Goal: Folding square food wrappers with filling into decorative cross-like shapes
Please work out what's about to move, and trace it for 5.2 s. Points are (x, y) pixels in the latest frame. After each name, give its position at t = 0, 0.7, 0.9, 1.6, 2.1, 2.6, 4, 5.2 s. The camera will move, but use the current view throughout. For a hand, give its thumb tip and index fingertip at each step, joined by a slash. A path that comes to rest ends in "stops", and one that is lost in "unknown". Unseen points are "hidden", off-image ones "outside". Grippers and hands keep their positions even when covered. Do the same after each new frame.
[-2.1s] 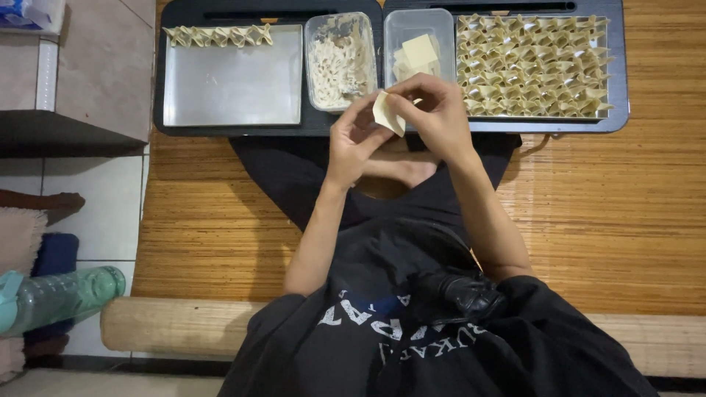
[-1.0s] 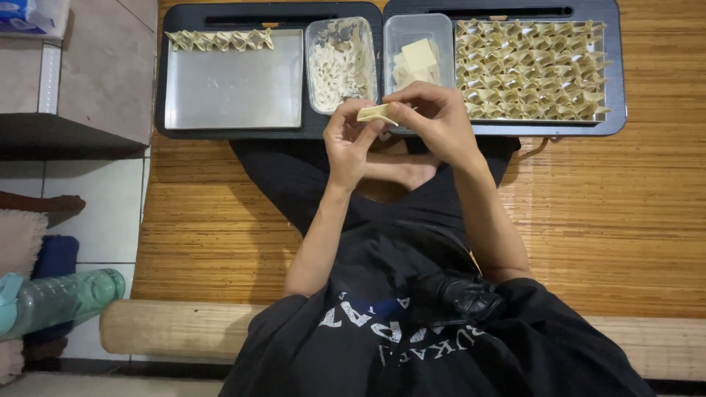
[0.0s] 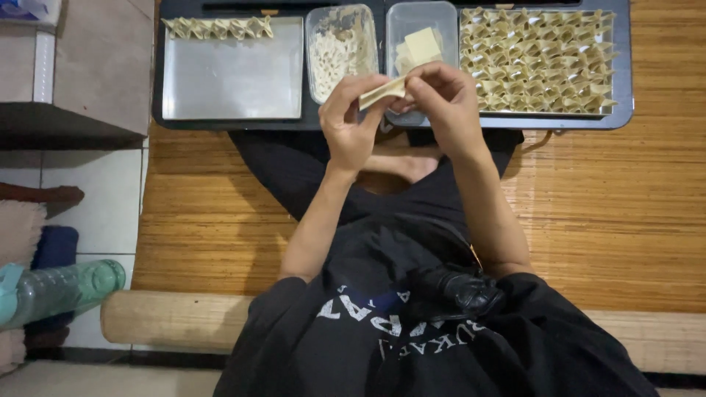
pale yellow square wrapper: (384, 93) (398, 93) (399, 95) (402, 87) (403, 92) (404, 91) (390, 87) (397, 102)
left hand: (392, 99)/(384, 84) (403, 100)/(399, 87) (403, 102)/(400, 87) (399, 96)/(397, 82) (401, 97)/(399, 84) (402, 101)/(401, 82) (393, 98)/(382, 85) (387, 107)/(391, 92)
right hand: (411, 87)/(405, 78) (423, 90)/(418, 86) (422, 88)/(416, 83) (428, 83)/(420, 80) (412, 108)/(410, 90) (407, 104)/(410, 87) (414, 91)/(414, 81) (415, 101)/(419, 90)

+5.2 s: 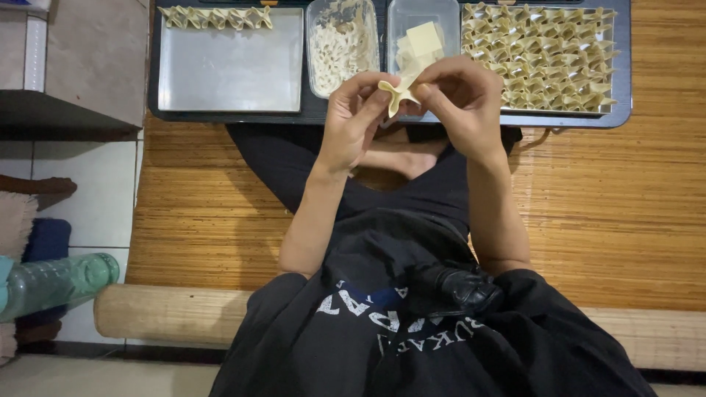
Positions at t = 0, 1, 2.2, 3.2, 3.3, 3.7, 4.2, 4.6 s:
pale yellow square wrapper: (399, 94) (402, 85) (404, 95) (408, 87) (410, 95) (413, 103) (393, 90) (408, 93)
left hand: (389, 98)/(393, 82) (383, 89)/(389, 76) (403, 103)/(399, 88) (393, 103)/(394, 89) (404, 105)/(400, 83) (411, 109)/(405, 98) (394, 100)/(385, 88) (404, 106)/(393, 87)
right hand: (417, 93)/(422, 81) (412, 93)/(417, 75) (405, 97)/(413, 87) (409, 97)/(417, 82) (416, 104)/(419, 89) (414, 112)/(418, 98) (399, 111)/(414, 88) (408, 97)/(416, 84)

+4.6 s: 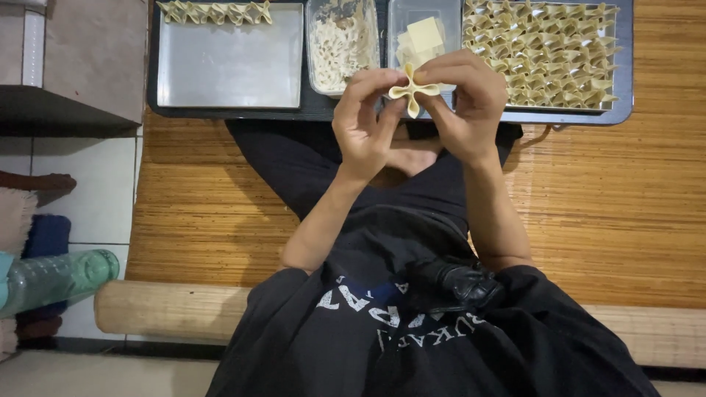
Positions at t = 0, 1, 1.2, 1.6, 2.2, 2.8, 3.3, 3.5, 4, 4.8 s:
pale yellow square wrapper: (411, 89) (403, 80) (413, 76) (415, 89) (411, 96) (424, 79) (418, 92) (414, 92) (408, 79) (400, 89)
left hand: (407, 102)/(397, 83) (399, 89)/(391, 78) (403, 97)/(404, 82) (415, 100)/(409, 83) (410, 101)/(403, 89) (409, 95)/(400, 77) (416, 101)/(408, 89) (411, 100)/(405, 88) (396, 97)/(398, 81) (397, 95)/(393, 77)

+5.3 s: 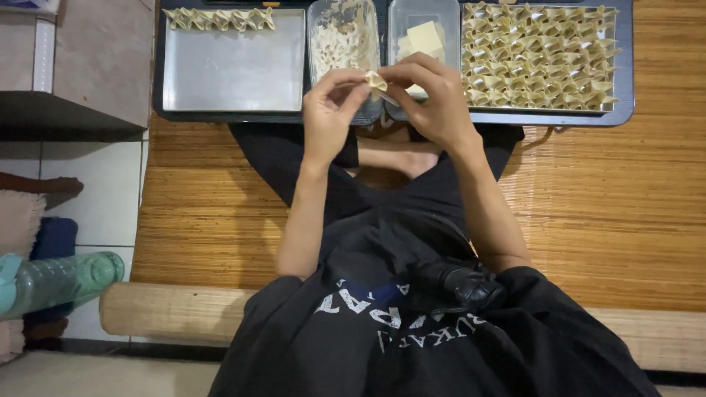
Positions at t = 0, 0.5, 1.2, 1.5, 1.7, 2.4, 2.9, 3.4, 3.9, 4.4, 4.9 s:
pale yellow square wrapper: (375, 83) (282, 25) (282, 19) (282, 20) (280, 19) (280, 20) (279, 13) stops
pale yellow square wrapper: (425, 37) (425, 37) (425, 37) (425, 37) (425, 37) (422, 35) (424, 30) (421, 36) (389, 49) (339, 54) (332, 62)
left hand: (369, 90)/(366, 76) (285, 22)/(282, 18) (277, 12)/(272, 4) (273, 13)/(271, 7) (271, 13)/(272, 9) (277, 28)/(277, 14) (334, 42)/(336, 28) (372, 69)/(372, 51) (368, 63)/(383, 53) (336, 69)/(338, 54) (326, 70)/(327, 57)
right hand: (388, 89)/(379, 74) (385, 84)/(381, 68) (385, 84)/(383, 72) (387, 83)/(384, 70) (410, 64)/(405, 55) (416, 50)/(432, 42) (420, 47)/(428, 38) (432, 43)/(433, 22) (392, 74)/(386, 63) (383, 80)/(381, 62) (380, 113)/(383, 86)

